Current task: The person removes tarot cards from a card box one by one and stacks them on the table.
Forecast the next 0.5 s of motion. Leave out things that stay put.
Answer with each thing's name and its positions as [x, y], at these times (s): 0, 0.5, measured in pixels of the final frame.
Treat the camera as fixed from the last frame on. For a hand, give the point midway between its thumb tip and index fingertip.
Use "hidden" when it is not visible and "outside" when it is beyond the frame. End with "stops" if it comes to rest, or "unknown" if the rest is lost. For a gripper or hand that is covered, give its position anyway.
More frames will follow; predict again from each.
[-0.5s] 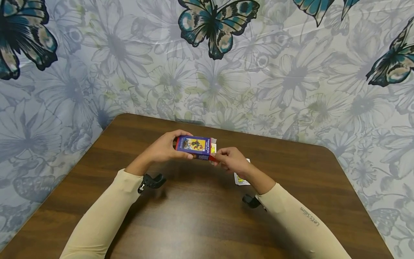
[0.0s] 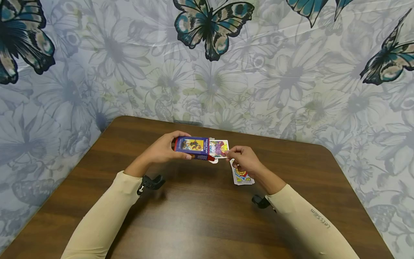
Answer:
tarot card with purple and yellow figure: [217, 149] [243, 157]
right hand: [226, 156] [246, 146]

